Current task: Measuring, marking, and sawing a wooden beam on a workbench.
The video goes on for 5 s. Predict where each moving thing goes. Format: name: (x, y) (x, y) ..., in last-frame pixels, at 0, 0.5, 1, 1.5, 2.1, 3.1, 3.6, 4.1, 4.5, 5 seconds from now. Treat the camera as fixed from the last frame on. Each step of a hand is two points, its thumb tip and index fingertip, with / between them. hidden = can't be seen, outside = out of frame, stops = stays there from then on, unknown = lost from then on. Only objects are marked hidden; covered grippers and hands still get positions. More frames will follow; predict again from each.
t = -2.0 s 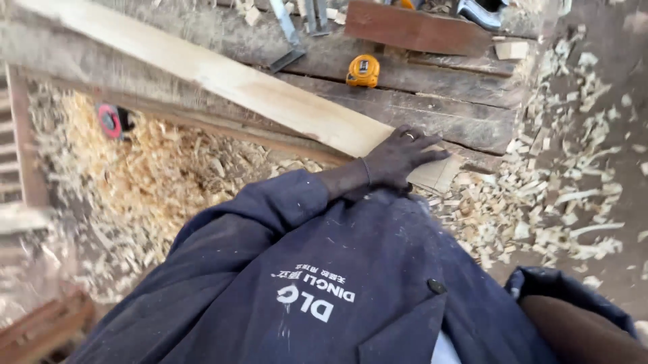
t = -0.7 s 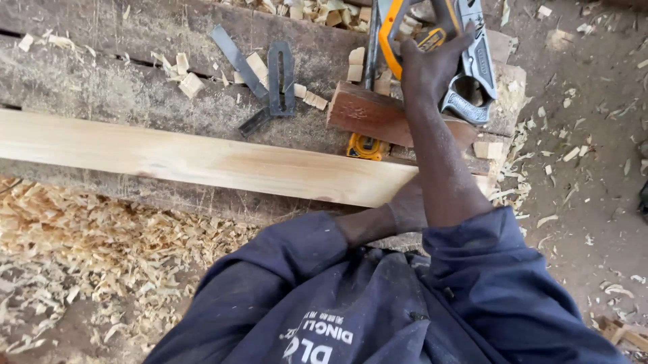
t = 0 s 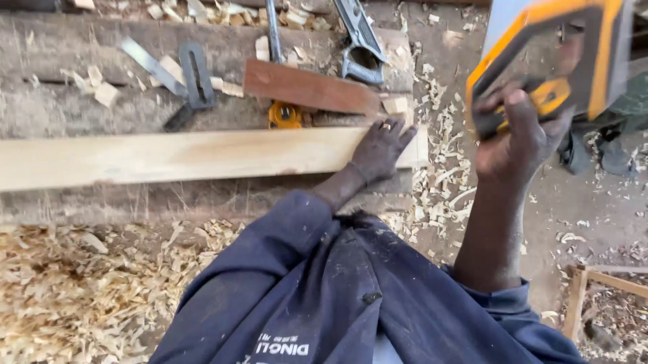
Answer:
long pale wooden plank: (192, 156) (240, 165) (241, 172) (237, 170) (240, 165) (230, 171) (224, 173) (233, 174) (232, 175) (237, 160)
hand saw with orange and black handle: (537, 45) (454, 179) (426, 177) (422, 207) (433, 215) (444, 211) (436, 190) (431, 166) (426, 102) (430, 98)
left hand: (399, 164)/(415, 129) (426, 129)/(420, 133) (435, 123)/(417, 137) (434, 121)/(418, 133) (434, 122)/(422, 139) (367, 181)/(364, 124) (367, 179)/(364, 119) (364, 179)/(362, 119) (365, 178)/(362, 117) (359, 173)/(358, 118)
right hand: (514, 92)/(549, 65) (498, 295)/(494, 276) (487, 292)/(478, 312) (476, 310)/(473, 317) (479, 322)/(481, 344) (482, 329)/(480, 335) (482, 315)/(472, 322) (478, 289)/(480, 275) (472, 228)/(470, 247) (471, 226)/(470, 202)

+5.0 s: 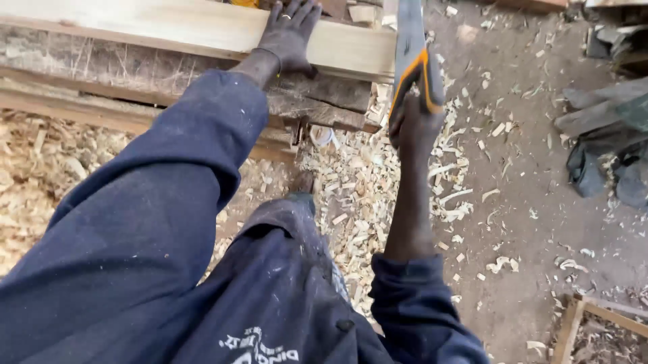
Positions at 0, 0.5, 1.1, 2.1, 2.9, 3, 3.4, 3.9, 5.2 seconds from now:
long pale wooden plank: (177, 22) (173, 38) (178, 30) (178, 24) (176, 33) (169, 23) (180, 24) (172, 35) (168, 20)
hand saw with orange and black handle: (411, 45) (399, 94) (394, 91) (390, 165) (403, 53) (400, 76) (407, 42) (401, 95) (404, 39)
left hand: (312, 82)/(316, 17) (312, 76)/(318, 15) (313, 81)/(315, 11) (314, 83)/(318, 13) (315, 82)/(316, 11) (311, 80)/(316, 8) (311, 80)/(317, 16) (311, 79)/(316, 12) (311, 65)/(316, 3)
right hand: (404, 121)/(408, 96) (395, 143)/(407, 137) (385, 151)/(383, 156) (382, 224)/(376, 241) (393, 106)/(389, 127) (391, 138)/(385, 158) (398, 118)/(411, 92) (404, 161)/(408, 160) (397, 81)/(406, 78)

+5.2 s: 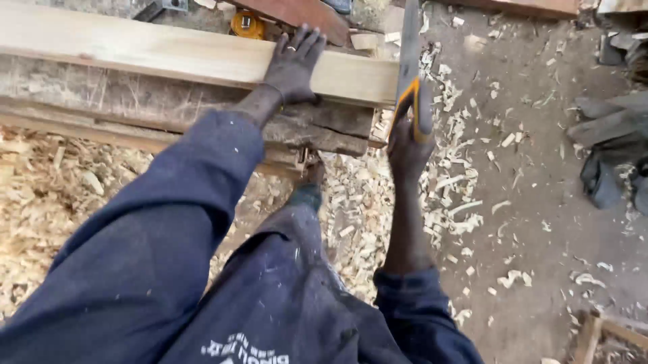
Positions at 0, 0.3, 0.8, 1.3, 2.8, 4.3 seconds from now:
long pale wooden plank: (182, 54) (163, 64) stops
hand saw with orange and black handle: (410, 71) outside outside outside stops
reddish-brown wooden mallet block: (299, 13) (299, 13) (299, 13) (270, 18) (454, 178) (455, 232)
slotted steel plane blade: (175, 4) (175, 4) (175, 4) outside (443, 80) (440, 101)
left hand: (319, 95)/(323, 38) (314, 105)/(321, 45) outside outside (480, 58)/(471, 72) (477, 81)/(469, 94)
right hand: (402, 117)/(411, 114) (391, 18)/(391, 24) outside (301, 32)/outside (429, 180)/(422, 182) (467, 212)/(463, 209)

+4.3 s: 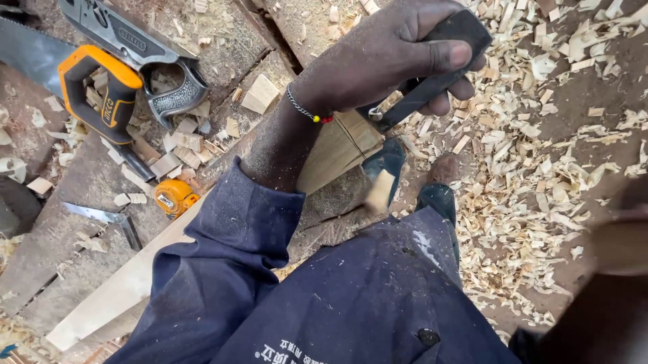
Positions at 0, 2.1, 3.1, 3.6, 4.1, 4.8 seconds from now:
reddish-brown wooden mallet block: (620, 243) (516, 87) (615, 100) (624, 100) (493, 137) (601, 112)
slotted steel plane blade: (430, 79) (408, 50) (393, 63) (412, 71) (406, 107) (353, 19)
left hand: (469, 57)/(476, 55) (440, 32)/(442, 37) (405, 65)/(417, 62) (441, 55)/(443, 56) (452, 84)/(454, 82) outside
right hand: (630, 201)/(614, 206) (500, 201)/(510, 196) (563, 198)/(565, 151) (588, 181)/(590, 147) (504, 252)/(504, 266) (542, 219)/(514, 212)

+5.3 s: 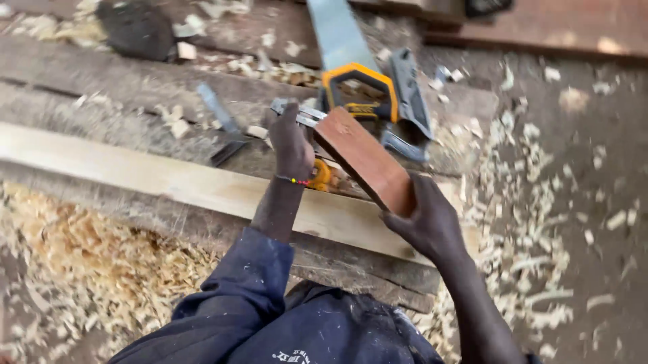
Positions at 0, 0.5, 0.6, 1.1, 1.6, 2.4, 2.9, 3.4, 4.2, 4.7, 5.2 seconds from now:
long pale wooden plank: (218, 190) (203, 182) (202, 182) (201, 185) (230, 193) (241, 184) (252, 191) (258, 195) stops
hand saw with orange and black handle: (347, 61) (349, 51) (349, 49) (483, 320) outside outside outside outside outside outside (493, 325)
reddish-brown wooden mallet block: (367, 162) (281, 141) stops
slotted steel plane blade: (299, 112) (270, 104) (270, 104) hidden hidden hidden hidden hidden hidden hidden hidden
left hand: (295, 99)/(280, 102) (381, 217)/(378, 206) (383, 218)/(372, 193) (380, 206)/(365, 186) (377, 210)/(361, 198) (380, 208)/(366, 198) (380, 207)/(366, 202) (379, 205)/(363, 200) (381, 211)/(366, 206) stops
right hand: (385, 220)/(411, 181) (353, 126)/(352, 102) (356, 118)/(358, 93) outside outside outside outside outside outside outside (470, 356)/(464, 360)

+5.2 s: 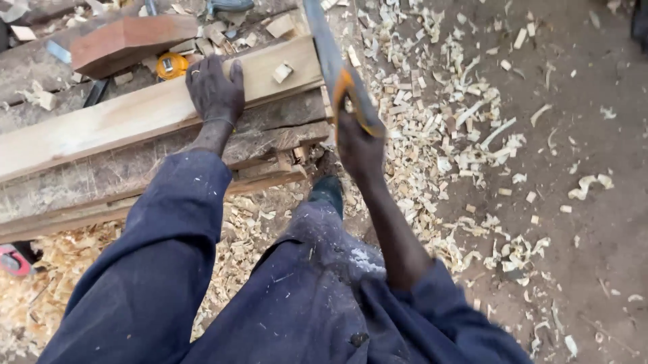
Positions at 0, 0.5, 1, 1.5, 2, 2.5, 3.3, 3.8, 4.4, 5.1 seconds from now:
long pale wooden plank: (142, 113) (144, 113) (99, 130) (88, 128) (118, 121) (129, 119) (124, 114) (123, 114) (128, 112) (123, 116)
hand saw with orange and black handle: (339, 71) (360, 125) (302, 97) (118, 24) stops
grey metal hand plane: (231, 5) (231, 5) (231, 5) outside outside (334, 61) (345, 97) (350, 101) (331, 44) outside
left hand: (237, 61)/(228, 67) (237, 59)/(229, 65) (240, 61)/(230, 56) (241, 65)/(233, 59) (242, 64)/(234, 60) (238, 62)/(231, 59) (239, 60)/(233, 61) (239, 58)/(232, 55) (237, 59)/(232, 60) (239, 56)/(231, 49)
right hand: (344, 116)/(343, 124) (363, 171)/(365, 168) (325, 143)/(336, 109) (185, 1)/outside outside (321, 86)/(324, 71) (337, 119)/(344, 97) (337, 115)/(342, 97) (326, 71)/(325, 58) outside

